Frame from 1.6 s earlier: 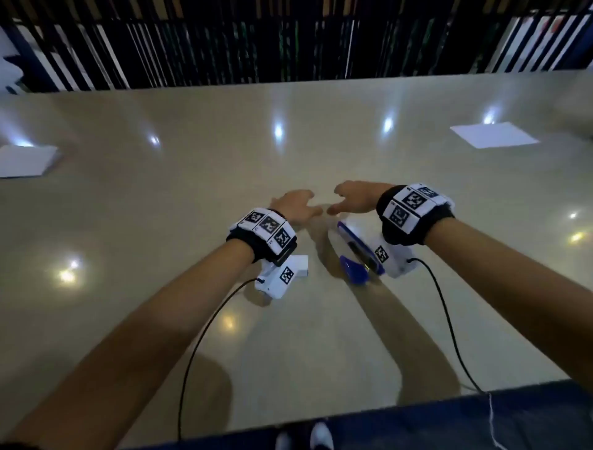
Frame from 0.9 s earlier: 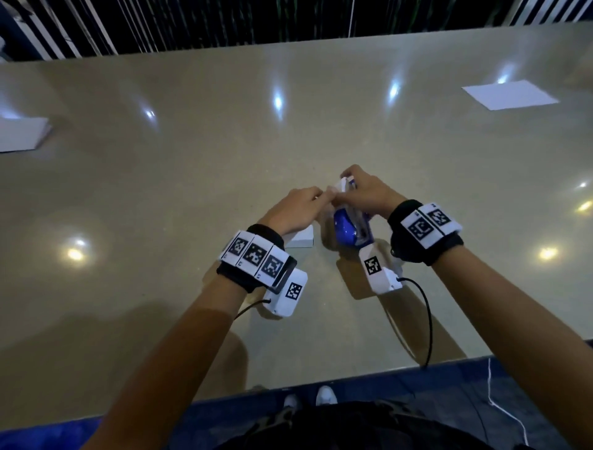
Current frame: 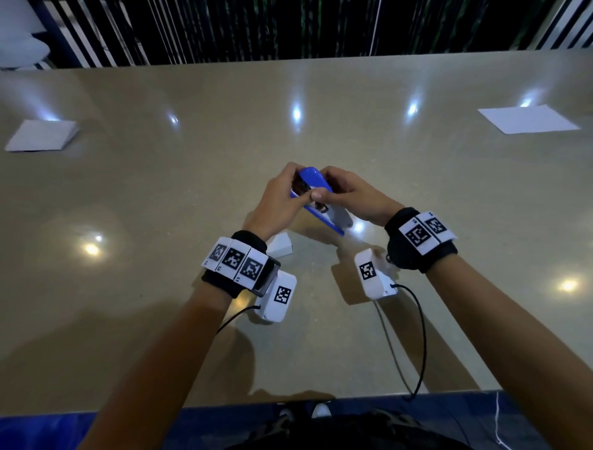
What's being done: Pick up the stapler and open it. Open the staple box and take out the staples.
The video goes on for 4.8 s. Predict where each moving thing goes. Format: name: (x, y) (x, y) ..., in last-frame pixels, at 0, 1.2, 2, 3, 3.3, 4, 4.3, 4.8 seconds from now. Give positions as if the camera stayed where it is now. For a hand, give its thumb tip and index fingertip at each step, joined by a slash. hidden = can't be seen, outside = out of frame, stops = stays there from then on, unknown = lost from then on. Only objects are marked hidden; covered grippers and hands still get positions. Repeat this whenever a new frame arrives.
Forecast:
blue and white stapler: (321, 199) (322, 184) (311, 172) (295, 195) stops
small white staple box: (280, 245) (280, 245) (280, 245) (280, 245) (280, 245) (251, 187) (254, 175) (254, 166)
left hand: (320, 189)/(310, 177) (283, 183)/(288, 186) (258, 181)/(264, 173) (262, 215)/(250, 206) (258, 216)/(259, 220) (277, 208)/(278, 195) (279, 203)/(276, 191) (285, 185)/(280, 170)
right hand: (312, 193)/(312, 189) (347, 136)/(355, 118) (381, 151)/(374, 143) (290, 199)/(294, 189) (289, 195)/(291, 182) (276, 207)/(277, 186) (278, 192)/(281, 166) (281, 181)/(282, 165)

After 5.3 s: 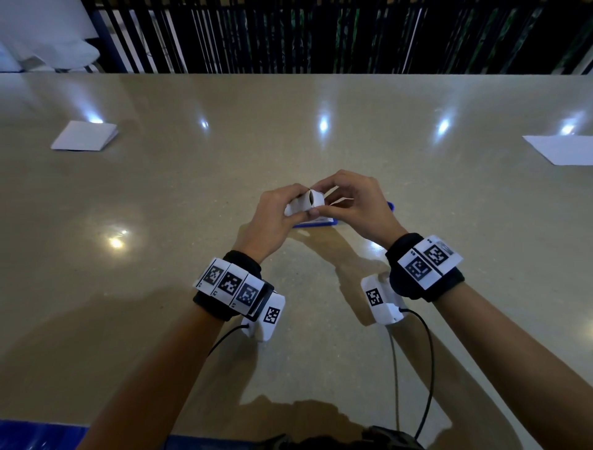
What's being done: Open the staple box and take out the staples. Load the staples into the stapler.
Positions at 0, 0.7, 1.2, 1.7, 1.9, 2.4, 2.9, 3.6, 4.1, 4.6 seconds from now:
small white staple box: (305, 202) (307, 197) (306, 196) (307, 194) (306, 196) (296, 192) (299, 173) (294, 181) (286, 182) (288, 182)
strip of metal staples: hidden hidden hidden hidden hidden hidden hidden (322, 176) (328, 167) (348, 172)
left hand: (320, 209)/(314, 199) (317, 203)/(310, 193) (318, 203)/(311, 190) (311, 207)/(307, 170) (310, 208)/(312, 178) (304, 203)/(309, 182) (292, 171)/(311, 157) (301, 191)/(303, 166) (300, 195)/(289, 159) (299, 188)/(292, 167)
right hand: (311, 209)/(314, 190) (331, 200)/(330, 188) (328, 192)/(321, 198) (313, 208)/(315, 175) (311, 210)/(314, 182) (312, 191)/(305, 186) (316, 179)/(320, 170) (314, 181)/(312, 176) (325, 170)/(330, 171) (341, 178)/(345, 183)

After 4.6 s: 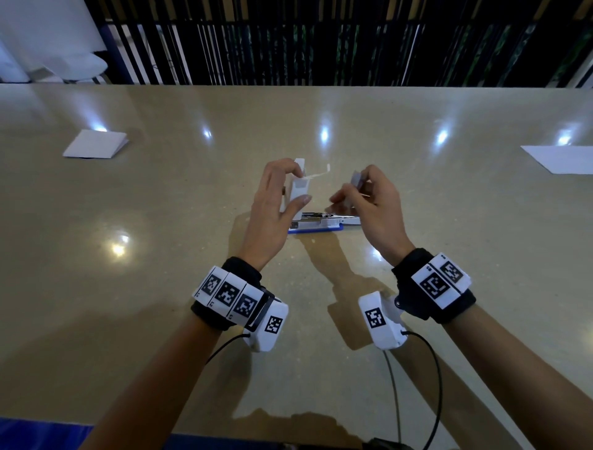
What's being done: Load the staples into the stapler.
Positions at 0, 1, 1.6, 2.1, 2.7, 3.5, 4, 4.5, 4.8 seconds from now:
small white staple box: (297, 188) (313, 186) (313, 191) (312, 187) (307, 189) (304, 206) (309, 289) stops
strip of metal staples: (356, 179) (336, 172) (358, 165) (334, 178) (334, 175) (342, 171) (353, 195) (313, 208) (304, 215)
left hand: (308, 194)/(302, 174) (320, 198)/(313, 174) (322, 198)/(317, 176) (324, 200)/(304, 158) (319, 197)/(315, 174) (320, 219)/(311, 180) (332, 272)/(318, 255) (293, 242)/(277, 218) (292, 243)/(278, 227)
right hand: (349, 185)/(353, 190) (326, 178)/(329, 168) (343, 173)/(349, 171) (330, 183)/(339, 185) (327, 181)/(332, 180) (333, 177)/(343, 179) (344, 204)/(356, 196) (319, 215)/(315, 202) (313, 218)/(309, 210)

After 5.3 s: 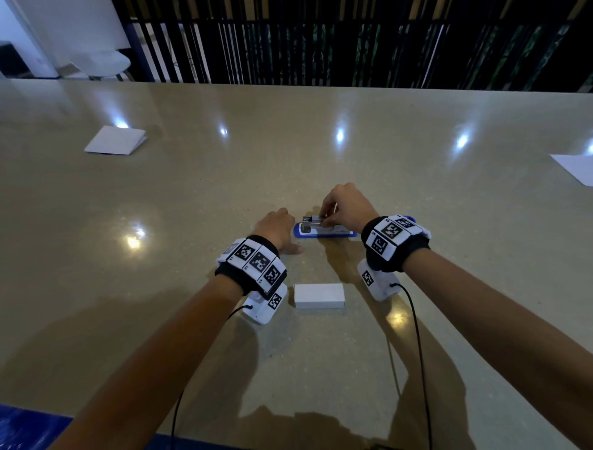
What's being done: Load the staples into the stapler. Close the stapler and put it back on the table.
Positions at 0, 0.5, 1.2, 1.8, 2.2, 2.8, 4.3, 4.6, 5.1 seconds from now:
blue and white stapler: (338, 229) (345, 227) (339, 219) (321, 219) (331, 217) (347, 213) (362, 222) stops
left hand: (303, 247)/(291, 226) (306, 247)/(296, 221) (307, 232)/(303, 220) (303, 234)/(300, 222) (305, 234)/(302, 222) (333, 207)/(336, 204) (328, 219)/(357, 214) (328, 219)/(349, 213) (324, 217)/(352, 208)
right hand: (322, 224)/(322, 215) (373, 238)/(374, 217) (352, 196)/(353, 177) (316, 211)/(310, 193) (348, 192)/(339, 174) (353, 194)/(346, 180) (419, 230)/(415, 220) stops

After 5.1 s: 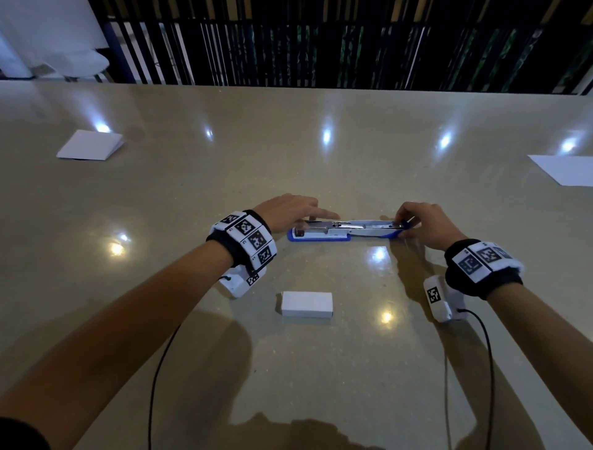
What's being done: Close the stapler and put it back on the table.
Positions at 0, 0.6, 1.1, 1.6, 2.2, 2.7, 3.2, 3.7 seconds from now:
blue and white stapler: (342, 230) (342, 230) (338, 227) (326, 223) (306, 230) (321, 229) (351, 247) (352, 249)
small white staple box: (307, 304) (307, 304) (307, 304) (307, 304) (307, 304) (307, 304) (307, 304) (326, 303)
left hand: (308, 223)/(336, 213) (306, 224)/(316, 212) (304, 226)/(302, 209) (301, 237)/(298, 209) (291, 249)/(287, 211) (288, 249)/(286, 216) (309, 303)/(301, 280) (329, 316)/(323, 293)
right hand: (403, 234)/(399, 224) (402, 233)/(399, 225) (394, 207)/(392, 196) (324, 203)/(323, 184) (304, 231)/(295, 219) (336, 239)/(332, 226) (371, 256)/(364, 241) (372, 260)/(365, 243)

